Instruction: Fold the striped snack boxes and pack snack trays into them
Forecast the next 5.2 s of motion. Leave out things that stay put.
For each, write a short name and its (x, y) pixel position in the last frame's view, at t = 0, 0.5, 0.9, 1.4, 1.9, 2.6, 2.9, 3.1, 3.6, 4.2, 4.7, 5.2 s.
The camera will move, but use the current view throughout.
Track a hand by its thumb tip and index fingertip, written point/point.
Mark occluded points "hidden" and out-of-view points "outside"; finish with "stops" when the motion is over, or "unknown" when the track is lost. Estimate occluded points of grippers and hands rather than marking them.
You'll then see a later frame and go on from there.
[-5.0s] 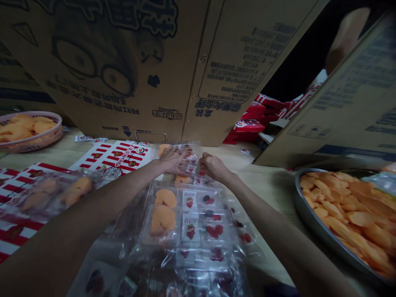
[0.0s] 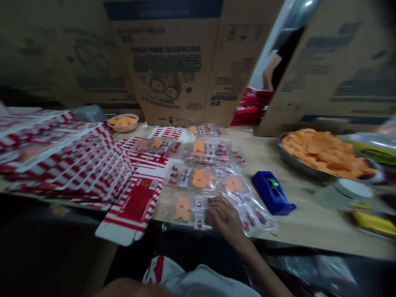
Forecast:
red and white striped snack box: (136, 202) (136, 203) (137, 198) (132, 213) (181, 233) (209, 288) (204, 296) outside outside outside outside outside
right hand: (210, 209)/(206, 208) (141, 181)/(142, 178) (129, 174)/(132, 172) (130, 169)/(137, 167) (199, 225)/(194, 216) (232, 238)/(227, 225) (225, 239)/(223, 224) (224, 242)/(219, 232) (218, 249)/(217, 242) (217, 241)/(221, 247) (216, 244)/(224, 250) (226, 257)/(220, 242)

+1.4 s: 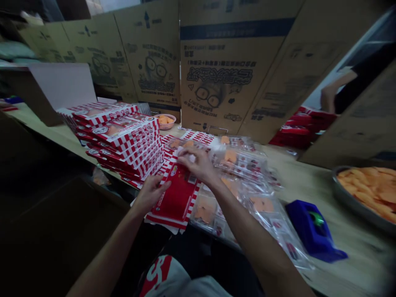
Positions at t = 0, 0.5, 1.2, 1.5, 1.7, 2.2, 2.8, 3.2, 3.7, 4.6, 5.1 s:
red and white striped snack box: (177, 192) (216, 225) (232, 287) (225, 292) (225, 296) outside outside outside outside (249, 293) (251, 279)
left hand: (173, 182)/(172, 186) (203, 208)/(203, 203) (216, 235)/(217, 220) (213, 231)/(208, 224) (213, 234)/(212, 224) (213, 244)/(214, 239) (216, 237)/(213, 244) (219, 245)/(223, 244) (219, 243)/(219, 241) (235, 236)/(233, 230) (264, 231)/(254, 223)
right hand: (179, 158)/(183, 158) (230, 226)/(224, 218) (259, 256)/(255, 241) (251, 253)/(250, 239) (249, 256)/(245, 244) (242, 260)/(241, 252) (242, 251)/(245, 259) (241, 253)/(248, 262) (249, 271)/(245, 253) (343, 246)/(342, 250) (345, 266)/(345, 275)

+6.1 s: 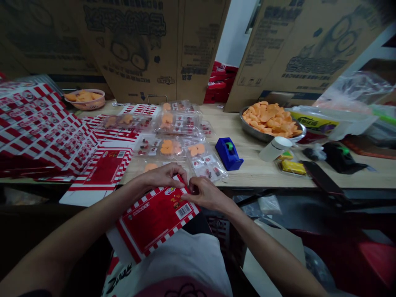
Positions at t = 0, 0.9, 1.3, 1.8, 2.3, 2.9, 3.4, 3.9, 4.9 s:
red and white striped snack box: (155, 219) (126, 242) (112, 244) (79, 242) (107, 195) (119, 193) (121, 191) (123, 193) (136, 186)
clear wrapped snack tray: (162, 167) (162, 167) (162, 167) (164, 174) (165, 167) (164, 172) (168, 172) (169, 173) (168, 177)
left hand: (187, 190)/(188, 188) (109, 263)/(116, 211) (112, 264)/(118, 217) (88, 253)/(89, 211) (116, 208)/(110, 174) (124, 207)/(125, 172) (124, 207)/(128, 172) (125, 207)/(130, 172) (148, 202)/(126, 170)
right hand: (181, 198)/(189, 194) (138, 220)/(135, 218) (132, 195)/(132, 198) (151, 157)/(150, 161) (155, 151)/(150, 154) (155, 160)/(148, 163) (159, 163)/(153, 156) (152, 165)/(144, 167) (164, 180)/(176, 177)

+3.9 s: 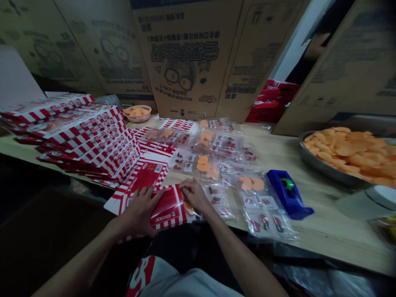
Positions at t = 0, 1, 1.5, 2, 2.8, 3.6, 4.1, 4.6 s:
red and white striped snack box: (155, 212) (170, 213) (201, 268) (194, 262) (193, 270) (195, 268) stops
clear wrapped snack tray: (205, 203) (207, 212) (202, 210) (197, 215) hidden hidden hidden hidden
left hand: (154, 230)/(163, 190) (180, 235)/(163, 191) (192, 239)/(180, 201) (188, 238)/(174, 201) (190, 239)/(174, 204) (191, 238)/(186, 213) (185, 231)/(181, 221) (186, 220)/(184, 224)
right hand: (186, 187)/(178, 189) (203, 216)/(217, 214) (214, 232)/(221, 207) (208, 237)/(216, 211) (190, 238)/(183, 229) (183, 233)/(185, 228) (212, 232)/(213, 218) (208, 226)/(210, 225)

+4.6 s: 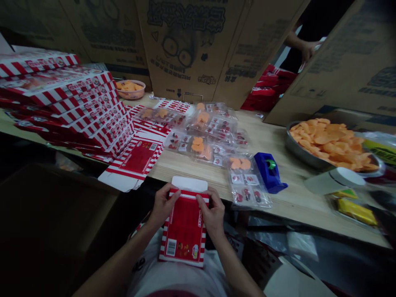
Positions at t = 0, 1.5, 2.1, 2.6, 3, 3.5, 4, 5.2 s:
red and white striped snack box: (185, 226) (186, 225) (188, 228) (194, 220) (192, 219) (197, 230) (199, 235) (186, 211)
left hand: (180, 191)/(178, 194) (184, 189)/(186, 193) (192, 194)/(192, 192) (195, 194)/(191, 194) (194, 194)/(190, 193) (200, 197)/(197, 194) (206, 202)/(202, 199) (154, 232)/(188, 193)
right hand: (200, 196)/(201, 196) (202, 193)/(201, 196) (211, 206)/(213, 193) (283, 178)/(282, 182) (289, 180)/(289, 184) unknown

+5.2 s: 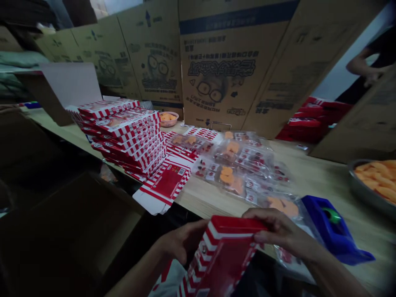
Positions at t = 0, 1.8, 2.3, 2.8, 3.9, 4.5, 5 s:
red and white striped snack box: (166, 182) (167, 185) (170, 190) (192, 206) (217, 262) (215, 273) (219, 275)
left hand: (186, 276)/(220, 234) (173, 192)/(164, 173) (173, 184)/(163, 172) (183, 194)/(185, 195) (206, 217)/(207, 207) (207, 224)/(209, 223) (215, 213)/(200, 224)
right hand: (250, 239)/(241, 232) (166, 164)/(168, 159) (170, 159)/(172, 162) (216, 187)/(218, 172) (245, 231)/(239, 220) (240, 239)/(236, 237) (232, 230)/(230, 225)

